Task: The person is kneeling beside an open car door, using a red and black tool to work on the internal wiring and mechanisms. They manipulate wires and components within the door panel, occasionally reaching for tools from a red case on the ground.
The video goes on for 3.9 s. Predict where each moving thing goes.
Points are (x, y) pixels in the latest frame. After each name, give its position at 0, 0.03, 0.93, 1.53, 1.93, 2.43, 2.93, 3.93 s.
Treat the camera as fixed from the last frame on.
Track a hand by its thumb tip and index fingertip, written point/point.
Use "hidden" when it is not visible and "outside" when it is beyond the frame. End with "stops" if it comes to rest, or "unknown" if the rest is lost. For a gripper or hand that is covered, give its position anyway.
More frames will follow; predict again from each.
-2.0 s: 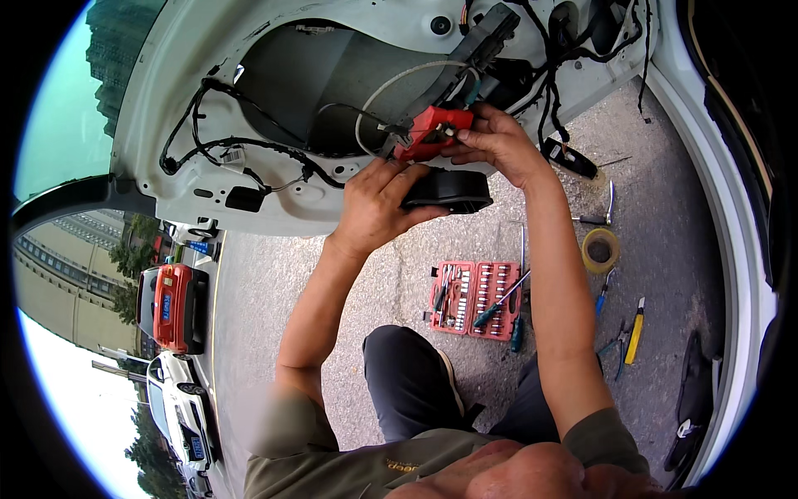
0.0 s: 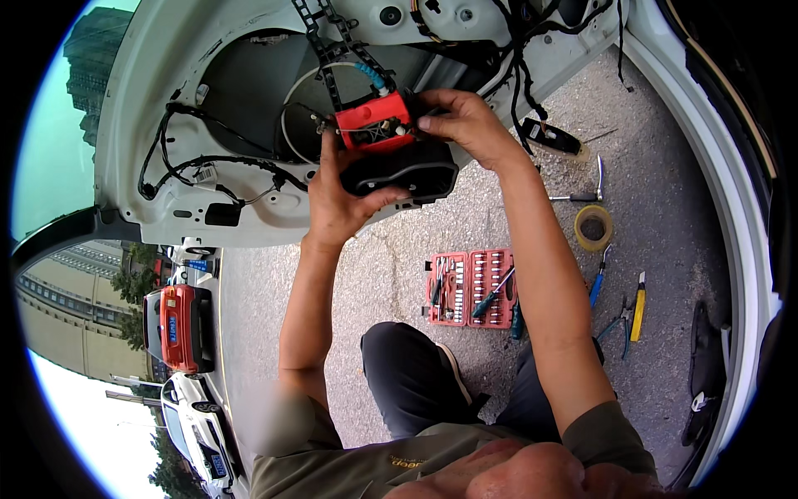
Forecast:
red and black door latch assembly: (380, 135) (380, 135) (383, 141) (401, 149) (427, 160) (459, 178) (467, 188) (470, 194)
left hand: (405, 196)/(326, 125) (404, 196)/(325, 126) (404, 196)/(336, 114) (426, 212)/(395, 165) (454, 229)/(425, 185) (483, 235)/(463, 195) (487, 239)/(471, 204) (481, 238)/(468, 209)
right hand: (421, 127)/(410, 106) (422, 127)/(409, 106) (423, 121)/(401, 113) (414, 125)/(416, 123) (448, 125)/(443, 117) (469, 159)/(480, 149) (473, 183)/(488, 157) (498, 193)/(482, 181)

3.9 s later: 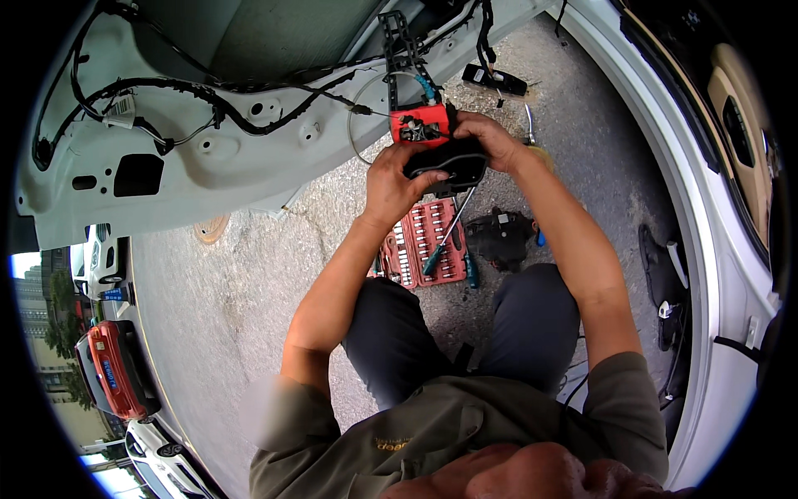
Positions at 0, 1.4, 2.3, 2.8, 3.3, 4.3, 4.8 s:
red and black door latch assembly: (425, 135) (418, 150) (412, 192) (409, 202) (398, 198) (396, 173) (396, 167)
left hand: (444, 178)/(425, 150) (441, 208)/(434, 172) (438, 198)/(437, 158) (418, 192)/(416, 158) (418, 194)/(415, 161) (423, 191)/(429, 164) (427, 192)/(424, 160)
right hand: (455, 131)/(433, 122) (445, 142)/(435, 123) (470, 170)/(447, 153) (477, 164)/(455, 147) (468, 168)/(448, 146) (456, 177)/(449, 164) (448, 170)/(438, 156)

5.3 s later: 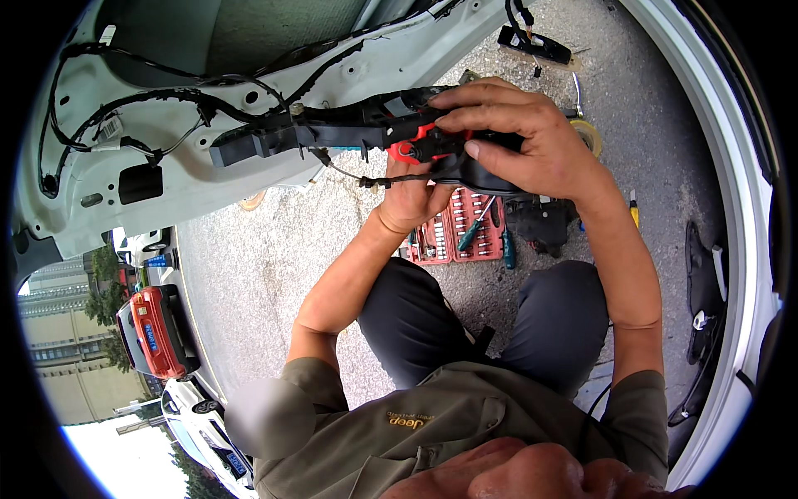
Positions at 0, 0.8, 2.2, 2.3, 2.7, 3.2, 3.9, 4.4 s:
red and black door latch assembly: (418, 141) (429, 133) (446, 108) (445, 106) (457, 110) (454, 114) (443, 54) outside
left hand: (452, 175)/(450, 137) (459, 175)/(451, 141) (469, 171)/(457, 130) (469, 175)/(457, 135) (472, 164)/(462, 129) (465, 167)/(457, 138) (443, 155)/(417, 121) (399, 53)/(379, 25)
right hand: (474, 147)/(449, 126) (496, 152)/(453, 102) (492, 127)/(466, 75) (481, 142)/(465, 73) (465, 167)/(483, 88) (486, 169)/(477, 89) (481, 101)/(469, 31) (436, 2)/outside

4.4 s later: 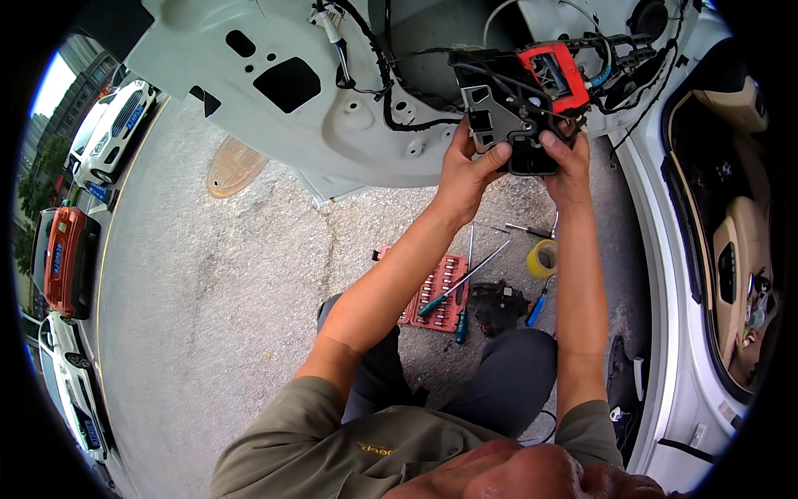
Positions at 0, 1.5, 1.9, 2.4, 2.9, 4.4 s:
red and black door latch assembly: (539, 91) (511, 73) (521, 76) (503, 75) (481, 54) (454, 66)
left hand: (507, 146)/(487, 115) (447, 82)/(475, 76) (460, 81)/(495, 87) (437, 187)/(434, 169) (462, 212)/(462, 196) (391, 35)/(417, 20)
right hand: (550, 132)/(553, 98) (494, 115)/(509, 93) (507, 110)/(518, 91) (491, 111)/(509, 87) (480, 87)/(492, 62) (440, 114)/(432, 91)

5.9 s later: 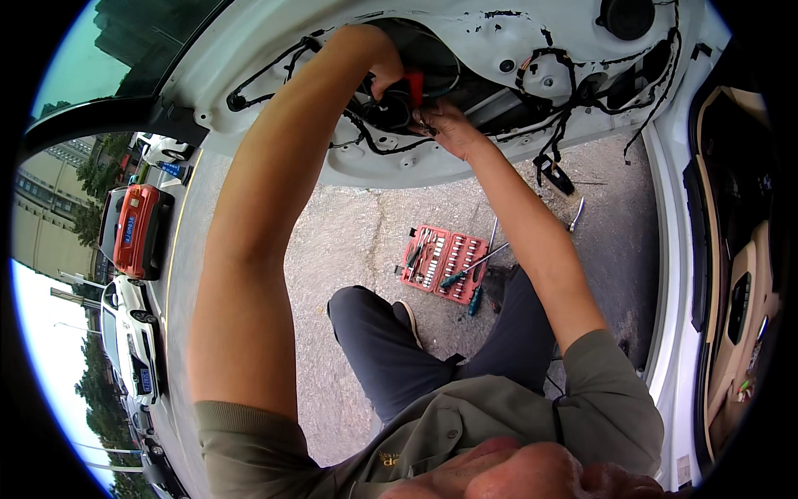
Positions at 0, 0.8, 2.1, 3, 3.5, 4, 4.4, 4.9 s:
red and black door latch assembly: (408, 92) (404, 89) (389, 82) (393, 84) (397, 86) (397, 91) (403, 91) (414, 88)
left hand: (371, 99)/(369, 79) (361, 89)/(372, 74) (351, 122)/(335, 102) (364, 99)/(364, 100) (334, 172)/(331, 161) (323, 156)/(308, 139) (337, 141)/(334, 138) (338, 130)/(339, 132)
right hand: (417, 108)/(410, 107) (403, 117)/(420, 82) (392, 110)/(409, 68) (392, 111)/(398, 71) (402, 117)/(403, 73) (401, 128)/(402, 84) (409, 121)/(404, 95) (414, 111)/(414, 98)

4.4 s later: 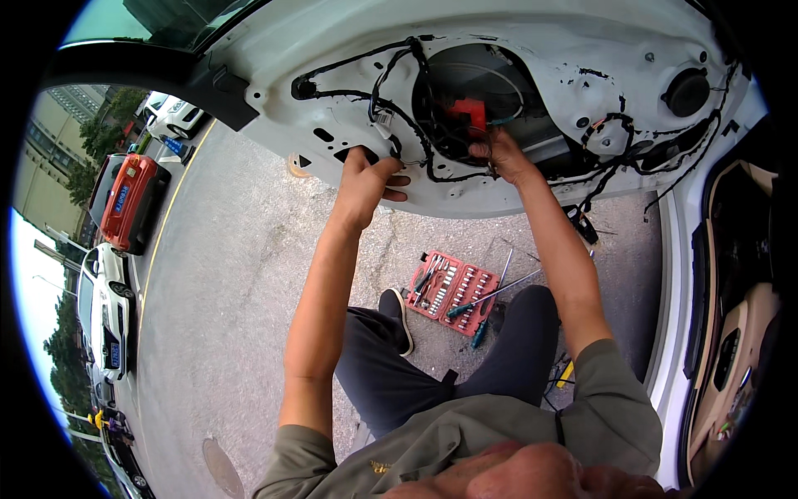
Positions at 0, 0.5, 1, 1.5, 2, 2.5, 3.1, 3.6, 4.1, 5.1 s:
left hand: (397, 159)/(389, 154) (402, 149)/(398, 150) (397, 140)/(403, 140) (400, 141)/(405, 136) (401, 140)/(402, 138) (405, 147)/(405, 142) (433, 213)/(430, 193) (448, 188)/(448, 173) (377, 195)/(379, 174) (416, 136)/(415, 127)
right hand: (468, 153)/(461, 123) (471, 143)/(469, 128) (482, 149)/(487, 141) (470, 126)/(465, 85) (459, 130)/(452, 89) (462, 131)/(458, 98) (461, 133)/(453, 96) (454, 134)/(454, 102) (453, 137)/(450, 101) (441, 139)/(422, 110)

